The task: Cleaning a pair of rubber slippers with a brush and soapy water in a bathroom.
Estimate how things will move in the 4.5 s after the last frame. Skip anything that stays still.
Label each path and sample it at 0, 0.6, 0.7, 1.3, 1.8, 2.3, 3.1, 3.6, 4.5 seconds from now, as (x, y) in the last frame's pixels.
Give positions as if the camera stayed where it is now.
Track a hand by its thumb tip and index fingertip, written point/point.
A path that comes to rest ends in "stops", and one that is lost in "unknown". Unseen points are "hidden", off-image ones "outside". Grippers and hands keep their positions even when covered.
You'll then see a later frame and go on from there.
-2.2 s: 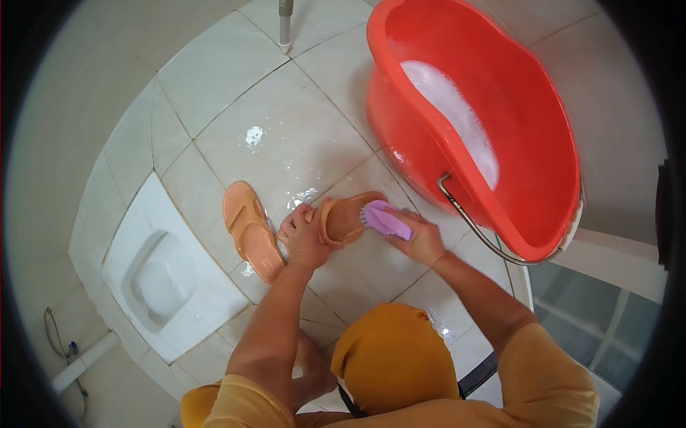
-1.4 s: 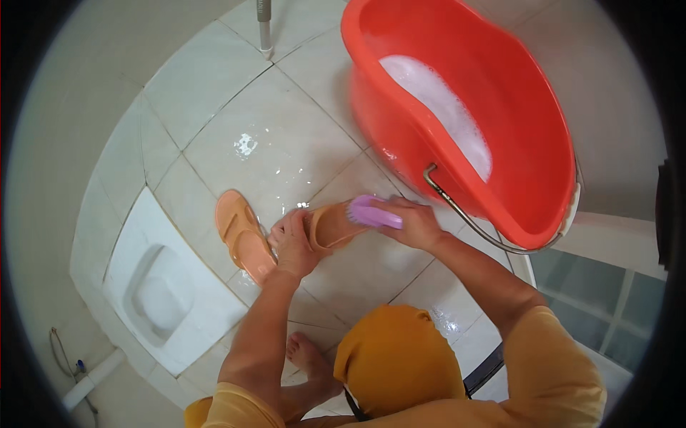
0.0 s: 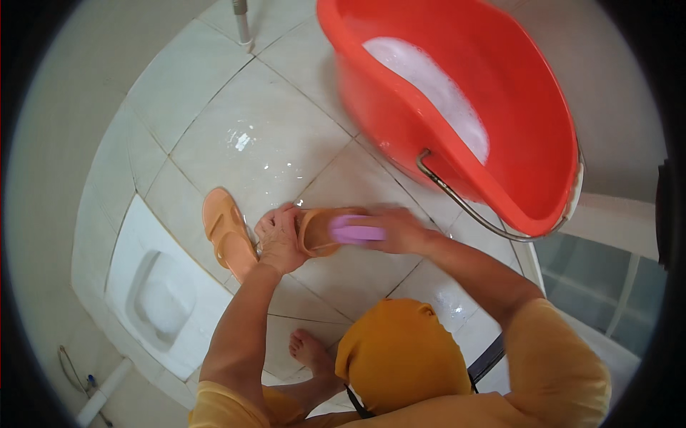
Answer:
orange rubber slipper: (319, 231) (317, 233) (305, 230) (311, 234) (313, 236) (314, 235) (330, 197) (303, 211) (296, 201)
purple scrub brush: (356, 230) (376, 230) (319, 234) (335, 234) (365, 236) (367, 235) (409, 246) (348, 208) (321, 208)
left hand: (316, 255)/(300, 209) (309, 256)/(295, 211) (309, 254)/(294, 208) (311, 252)/(295, 207) (306, 257)/(290, 211) (307, 255)/(294, 210) (358, 215)/(306, 190) (307, 212)/(283, 188) (295, 199)/(280, 189)
right hand: (365, 244)/(351, 221) (376, 246)/(362, 229) (327, 245)/(318, 229) (343, 247)/(331, 232) (372, 246)/(353, 224) (366, 250)/(356, 227) (400, 259)/(403, 233) (346, 224)/(350, 194) (323, 223)/(321, 193)

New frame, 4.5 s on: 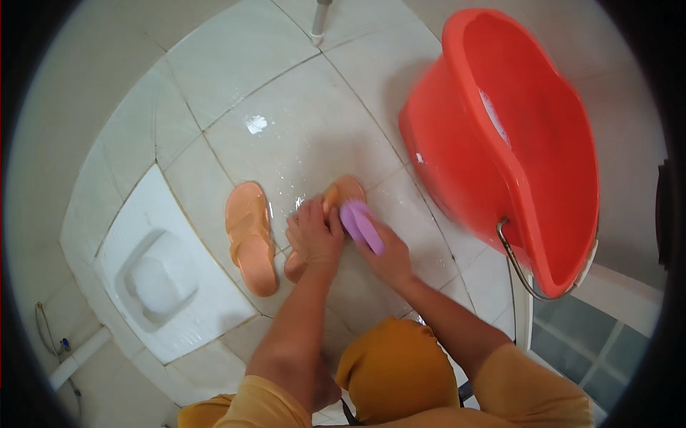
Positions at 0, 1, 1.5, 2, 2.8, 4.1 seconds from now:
orange rubber slipper: (334, 212) (334, 215) (350, 237) (356, 240) (339, 224) (341, 225)
purple scrub brush: (361, 226) (355, 221) (370, 260) (379, 261) (370, 249) (367, 253)
left hand: (333, 209)/(321, 195) (327, 208)/(321, 195) (324, 236)/(324, 223) (355, 273)/(335, 229) (342, 260)/(312, 228) (319, 234)/(343, 188)
right hand: (359, 241)/(364, 211) (359, 247)/(359, 217) (370, 271)/(364, 246) (384, 278)/(381, 252) (364, 263)/(365, 234) (367, 274)/(368, 242)

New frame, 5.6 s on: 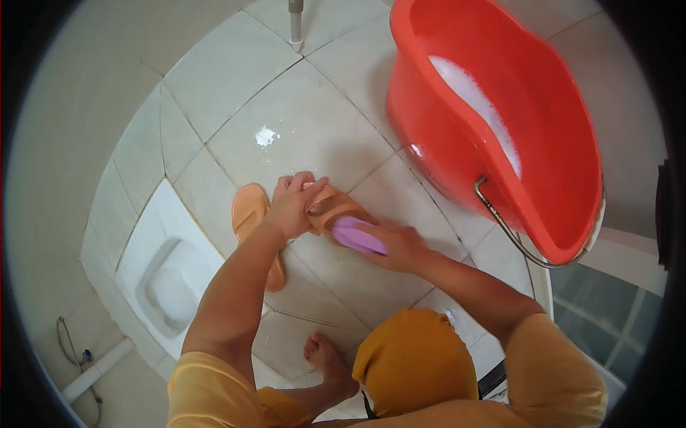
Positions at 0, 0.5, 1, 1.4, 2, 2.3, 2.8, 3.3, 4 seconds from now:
orange rubber slipper: (338, 213) (348, 212) (335, 215) (338, 217) (335, 211) (341, 217) (329, 201) stops
purple scrub brush: (358, 236) (347, 224) (353, 230) (369, 234) (347, 227) (420, 232) (440, 260) (444, 265) (444, 265)
left hand: (314, 235)/(327, 181) (328, 236)/(337, 183) (315, 234)/(324, 180) (318, 234)/(324, 181) (315, 231)/(321, 178) (314, 218)/(303, 184) (340, 232)/(301, 236) (286, 242)/(281, 249) (138, 316)/(148, 353)
right hand: (371, 253)/(360, 223) (353, 246)/(348, 217) (364, 250)/(359, 223) (365, 247)/(359, 221) (358, 241)/(348, 214) (417, 255)/(421, 229) (450, 281)/(455, 265) unknown

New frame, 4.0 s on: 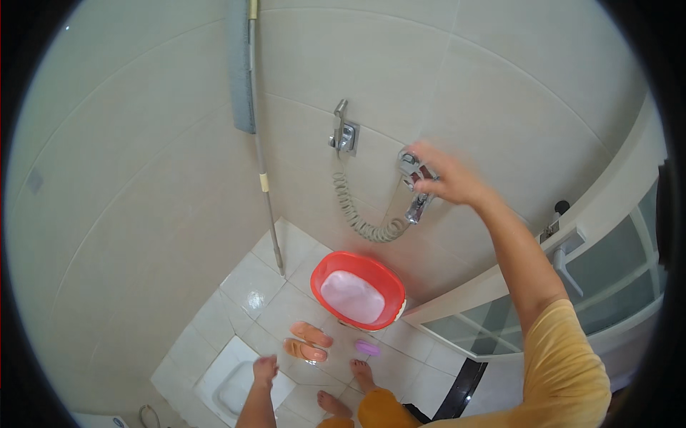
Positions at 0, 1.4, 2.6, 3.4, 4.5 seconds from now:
metal spray nozzle with coiled hose: (339, 123) (277, 115) (355, 351) (344, 334) (359, 338)
chrome faucet lever: (419, 171) (436, 186) hidden hidden hidden
left hand: (274, 355)/(275, 363) (281, 111)/(273, 127) (325, 361)/(330, 360) (332, 352)/(333, 351) (309, 344)/(312, 351)
right hand: (417, 186)/(414, 171) (419, 230)/(417, 219) (358, 356)/(354, 353) (345, 335)/(341, 338) (358, 339)/(357, 343)

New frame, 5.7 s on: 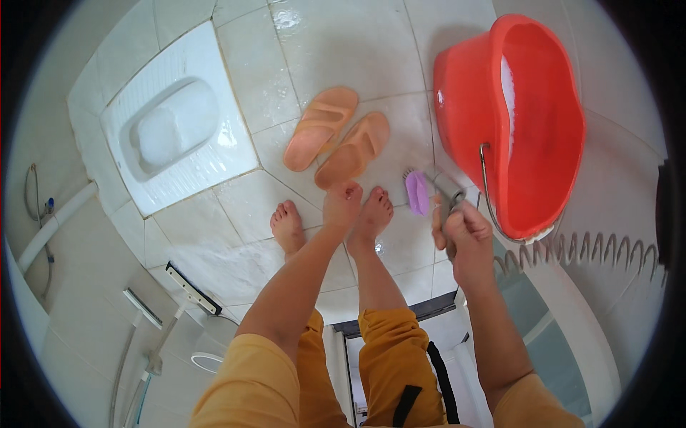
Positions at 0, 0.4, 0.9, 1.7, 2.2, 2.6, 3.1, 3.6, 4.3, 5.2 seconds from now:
purple scrub brush: (416, 193) (416, 193) (416, 193) (416, 193) (412, 163) (397, 138) (430, 171) (397, 176) (389, 173) (388, 182)
metal spray nozzle with coiled hose: (446, 207) (441, 226) (407, 220) (397, 213) (349, 185) (350, 178) (364, 171) (355, 178) stops
left hand: (353, 186)/(351, 187) (347, 160)/(349, 159) (385, 234)/(388, 225) (401, 204)/(407, 204) (354, 176)/(355, 175) (352, 171)/(349, 171) (367, 166)/(359, 161) (363, 186)/(362, 171) (366, 176)/(363, 162) (366, 175)/(361, 160)
right hand: (441, 221)/(428, 206) (442, 236)/(435, 219) (404, 231)/(407, 212) (413, 245)/(413, 226) (408, 176)/(425, 154) (394, 154)/(410, 127) (409, 184)/(420, 163) (399, 192)/(406, 166) (389, 190)/(390, 168) (390, 197)/(384, 174)

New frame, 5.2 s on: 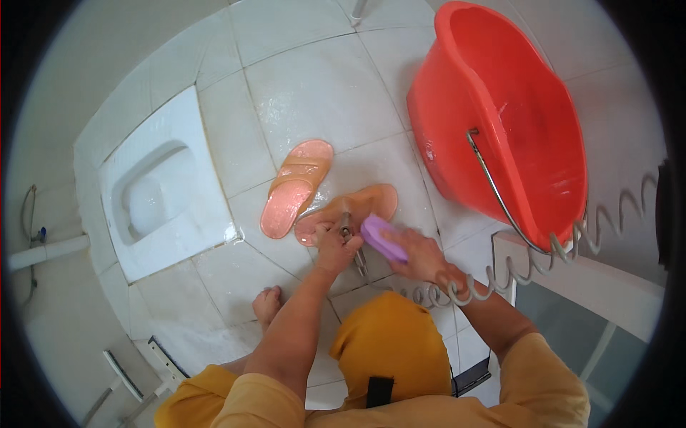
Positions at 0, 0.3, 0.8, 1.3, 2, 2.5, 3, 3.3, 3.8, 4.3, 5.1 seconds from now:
orange rubber slipper: (296, 188) (296, 188) (296, 184) (294, 184) (293, 190) (289, 191) (285, 192) (286, 190) (293, 185) (278, 199) (278, 185)
purple scrub brush: (384, 239) (388, 226) (344, 153) (351, 150) (320, 150) (341, 150) (319, 160) (340, 151) (357, 125) (313, 168) (304, 206)
metal spray nozzle with coiled hose: (353, 242) (349, 237) (323, 220) (323, 218) (328, 216) (324, 216) (324, 219) (325, 213) (332, 212) (319, 224) (322, 231)
left hand: (360, 239)/(353, 225) (355, 235)/(351, 222) (324, 214)/(311, 196) (329, 218)/(310, 198) (332, 218)/(314, 199) (332, 222)/(313, 203) (329, 218)/(317, 212) (329, 213)/(309, 197) (337, 211)/(319, 193) (324, 224)/(311, 217) (328, 228)/(312, 221)
right hand: (391, 259)/(378, 232) (392, 245)/(391, 214) (334, 160)/(333, 148) (348, 160)/(349, 152) (326, 161)/(325, 154) (340, 160)/(340, 153) (334, 170)/(326, 161) (348, 163)/(347, 155) (359, 142)/(364, 137) (307, 182)/(311, 159) (305, 206)/(292, 185)

